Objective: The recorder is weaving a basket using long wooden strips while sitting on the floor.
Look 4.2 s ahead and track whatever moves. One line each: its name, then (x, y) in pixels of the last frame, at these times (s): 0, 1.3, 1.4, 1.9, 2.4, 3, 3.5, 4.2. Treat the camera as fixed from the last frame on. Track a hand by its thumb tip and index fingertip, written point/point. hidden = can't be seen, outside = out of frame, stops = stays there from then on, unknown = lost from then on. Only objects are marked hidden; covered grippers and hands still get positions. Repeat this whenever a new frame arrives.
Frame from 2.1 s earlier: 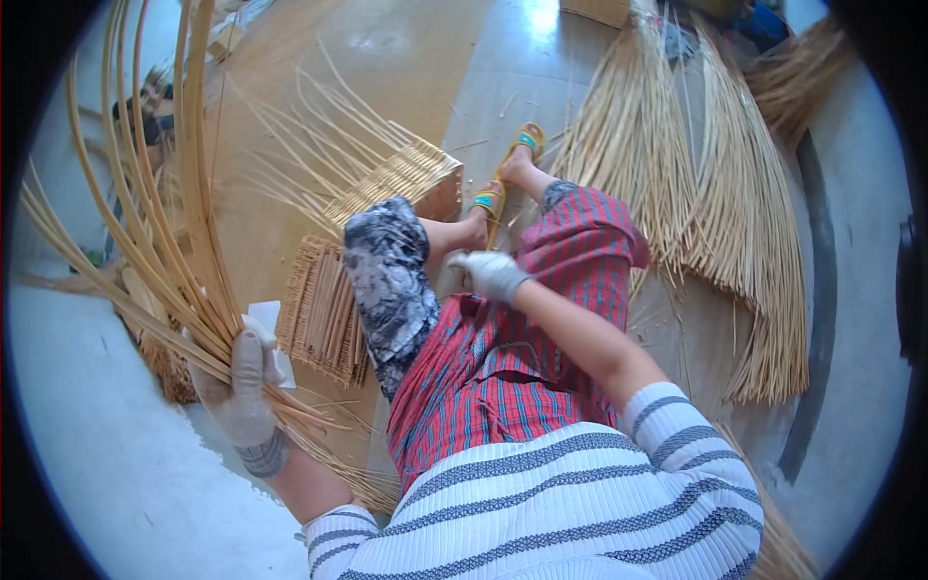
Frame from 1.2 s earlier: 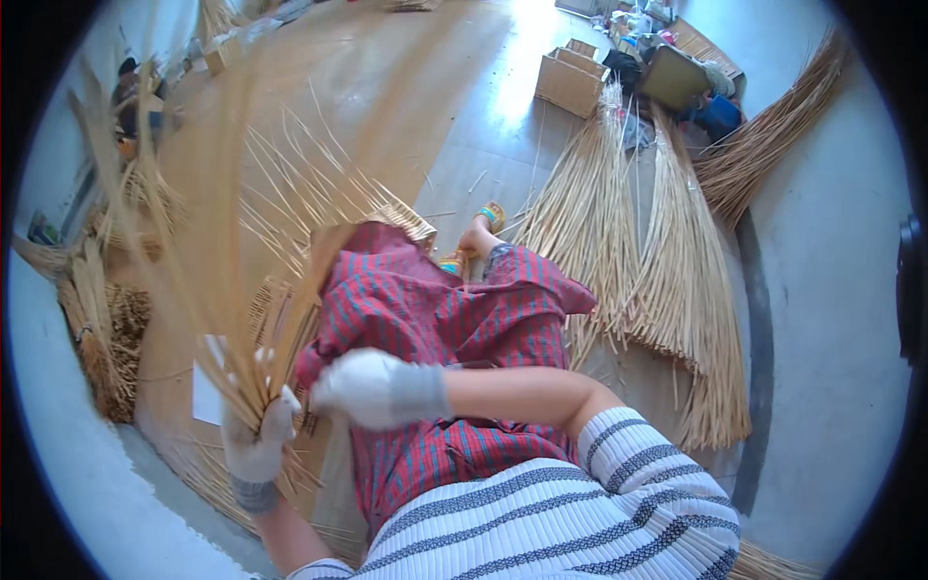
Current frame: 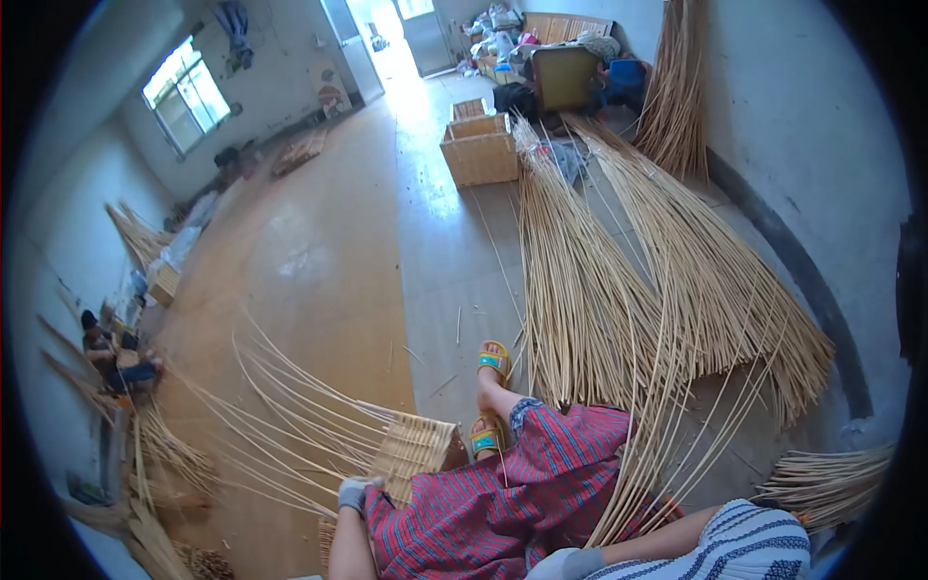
unfinished wicker basket: (416, 455) (474, 477) (476, 479) (479, 479) (477, 500) (467, 503) (473, 497) (465, 489)
bunch of long wicker strips: (631, 500) (631, 518) (630, 517) (607, 535) (592, 557) stops
single wicker strip: hidden hidden hidden hidden (584, 455) (636, 378) (627, 344) (538, 366)
left hand: (380, 479)/(370, 481) (476, 505)/(462, 497) (470, 504)/(457, 493) (476, 514)/(463, 497) (474, 553)/(453, 534) (522, 508)/(520, 504) (482, 487)/(448, 473) (497, 447)/(509, 452)
right hand: outside outside outside outside (593, 465)/(596, 456) (595, 452)/(591, 440) (603, 379)/(598, 376) (546, 364)/(544, 361)

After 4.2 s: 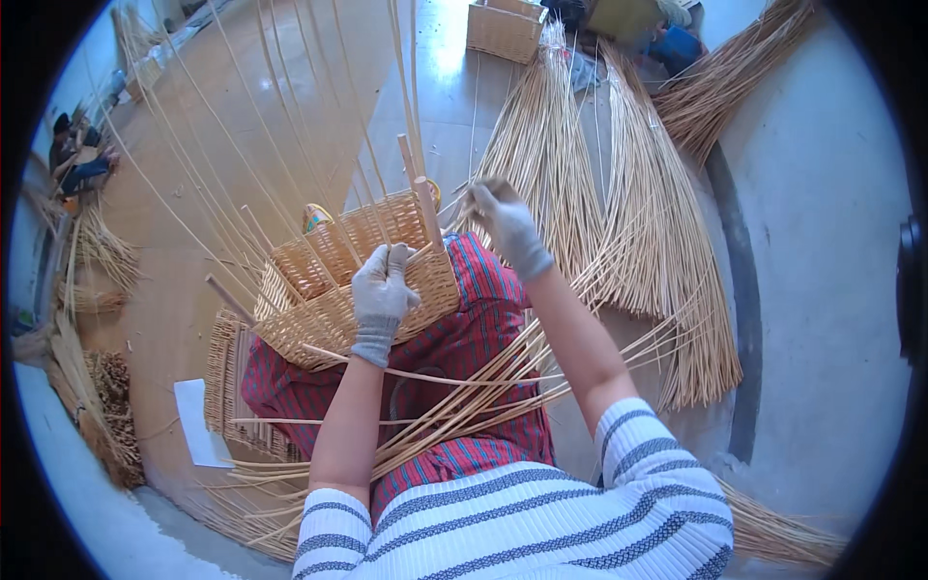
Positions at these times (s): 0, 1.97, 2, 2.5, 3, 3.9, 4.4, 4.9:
unfinished wicker basket: (355, 278) (350, 282) (350, 282) (352, 285) (361, 283) (351, 292) stops
single wicker strip: (467, 200) (452, 93) stops
single wicker strip: hidden (388, 297) (386, 262) (520, 261) (446, 226) (504, 223) (588, 192) (588, 192)
single wicker strip: hidden hidden hidden hidden hidden hidden (468, 414) (455, 302)
left hand: (400, 245)/(410, 259) (362, 347)/(360, 343) (347, 327)/(348, 322) (353, 303)/(318, 264) (397, 271)/(393, 274) (390, 284)/(374, 276) (382, 435)/(379, 418) (332, 357)/(335, 352)
right hand: (475, 187)/(474, 184) (416, 318)/(416, 291) (409, 356)/(400, 329) (503, 250)/(505, 245) (452, 235)/(454, 220) (503, 223)/(491, 223) (431, 438)/(429, 429) (403, 328)/(396, 296)

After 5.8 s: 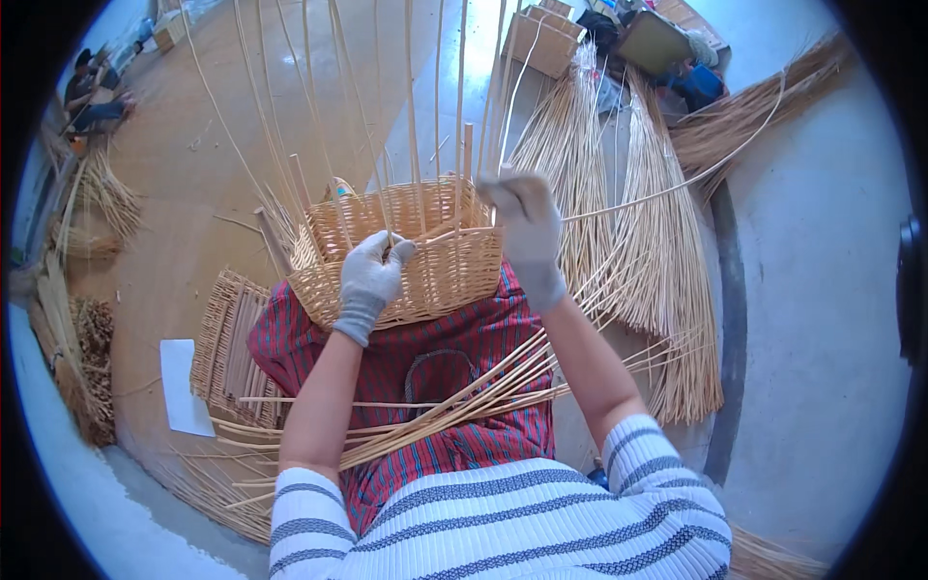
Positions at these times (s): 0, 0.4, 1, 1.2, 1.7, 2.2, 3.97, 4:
single wicker strip: (486, 196) (541, 222) (619, 201) (453, 96) (581, 200) (378, 262) hidden hidden
left hand: (415, 247)/(405, 254) (411, 235)/(403, 253) (469, 231)/(468, 232) (474, 225)/(470, 236) (486, 228)/(485, 192) (475, 237)/(470, 203) (330, 358)/(327, 350) (315, 345)/(313, 338)
right hand: (493, 194)/(495, 180) (524, 221)/(534, 203) (557, 209)/(570, 202) (469, 148)/(466, 118) (585, 179)/(587, 166) (414, 278)/(395, 247) (460, 323)/(461, 312) (471, 295)/(474, 284)

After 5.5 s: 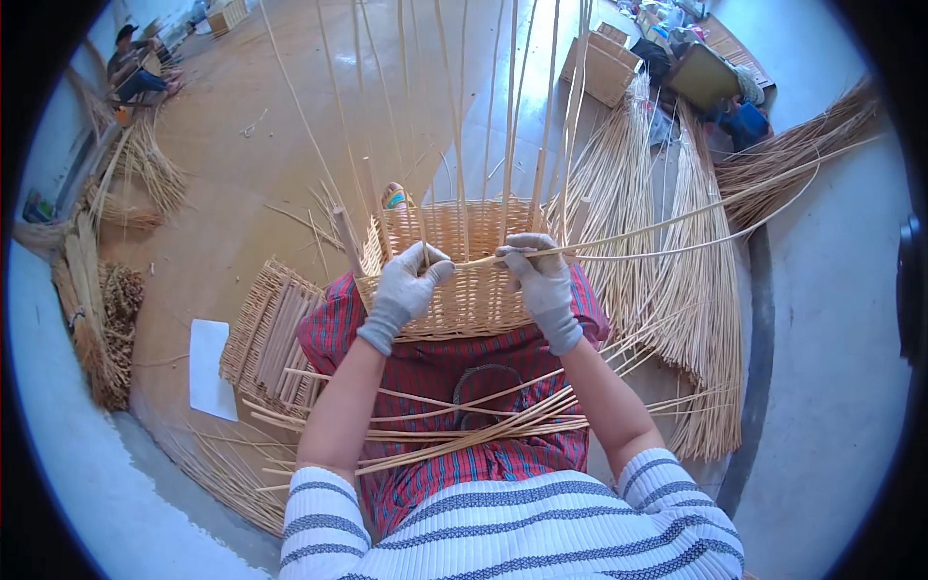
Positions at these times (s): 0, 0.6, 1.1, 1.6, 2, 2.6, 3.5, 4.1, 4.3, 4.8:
unfinished wicker basket: (461, 270) (453, 268) (458, 271) (456, 272) (461, 270) (461, 270) (471, 267) (467, 271) (480, 271) (469, 272)
single wicker strip: (624, 236) (650, 228) (582, 181) (686, 270) (715, 251) (715, 251) (715, 251) (715, 251) (715, 251) hidden
single wicker strip: hidden hidden hidden hidden (534, 382) (512, 347) (590, 287) (419, 148) (395, 94) (598, 254)
left hand: (448, 257)/(446, 261) (450, 244)/(433, 256) (499, 245)/(493, 253) (510, 254)/(502, 249) (460, 411)/(447, 407) (432, 344)/(440, 337) (377, 261)/(365, 236) (414, 259)/(412, 267) (418, 252)/(413, 266) (425, 250)/(407, 264)
right hand: (507, 249)/(512, 235) (541, 246)/(537, 240) (544, 207)/(551, 169) (535, 263)/(552, 218) (512, 303)/(524, 259) (484, 349)/(484, 332) (545, 284)/(554, 281) (436, 166)/(433, 126) (393, 144)/(415, 96) (542, 259)/(520, 260)

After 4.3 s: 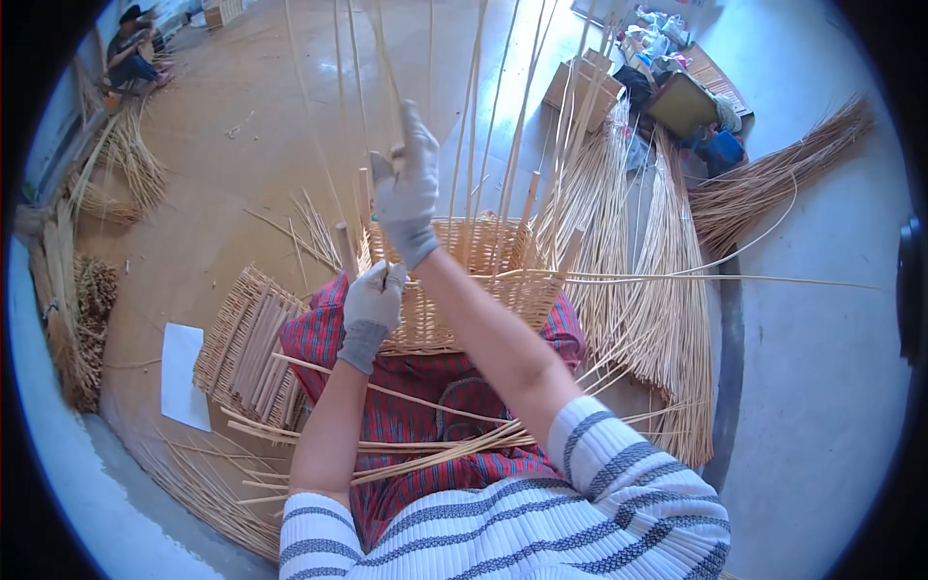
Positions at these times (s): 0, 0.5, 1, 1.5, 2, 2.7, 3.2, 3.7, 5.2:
unfinished wicker basket: (457, 287) (446, 288) (445, 289) (437, 282) (434, 286) (447, 285) stops
single wicker strip: (397, 109) (585, 273) (524, 153) (654, 259) (611, 236) (648, 200) (648, 200) (648, 200) hidden
single wicker strip: hidden hidden hidden hidden hidden (444, 393) (406, 501) (429, 488) (550, 299)
left hand: (397, 267)/(392, 280) (406, 265)/(387, 279) (463, 265)/(455, 277) (480, 246)/(461, 256) (523, 265)/(517, 270) (403, 384)/(397, 375) (292, 300)/(291, 273) (333, 298)/(335, 270) (374, 268)/(358, 265)
right hand: (383, 158)/(409, 111) (523, 276)/(502, 277) (489, 199)/(496, 152) (570, 272)/(568, 263) (579, 231)/(586, 226) (410, 412)/(400, 385) (348, 482)/(323, 451) (358, 437)/(351, 422) (497, 293)/(486, 281)

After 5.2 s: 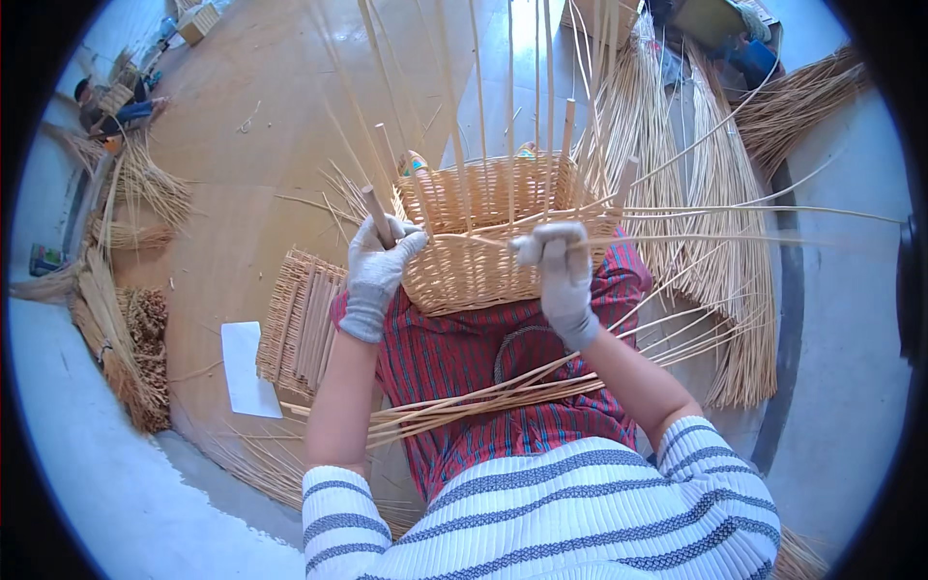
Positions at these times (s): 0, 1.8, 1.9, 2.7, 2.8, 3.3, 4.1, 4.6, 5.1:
unfinished wicker basket: (496, 235) (492, 237) (499, 235) (492, 235) (488, 229) (509, 245) (513, 237) stops
single wicker strip: (609, 239) (614, 179) (604, 142) hidden hidden hidden hidden hidden hidden
single wicker strip: hidden hidden hidden hidden hidden hidden hidden (636, 259) (701, 266)
left hand: (418, 230)/(400, 231) (542, 206)/(537, 211) (544, 206)/(539, 215) (349, 216)/(365, 214) (353, 220)/(369, 219) (576, 227)/(569, 200) (390, 252)/(407, 224) (450, 311)/(451, 300) (473, 271)/(471, 268)
right hand: (551, 239)/(538, 228) (607, 167)/(623, 148) (594, 150)/(613, 122) (493, 284)/(494, 311) (500, 275)/(501, 296) (580, 257)/(556, 227) (559, 268)/(575, 236) (656, 263)/(662, 253) (680, 261)/(682, 254)

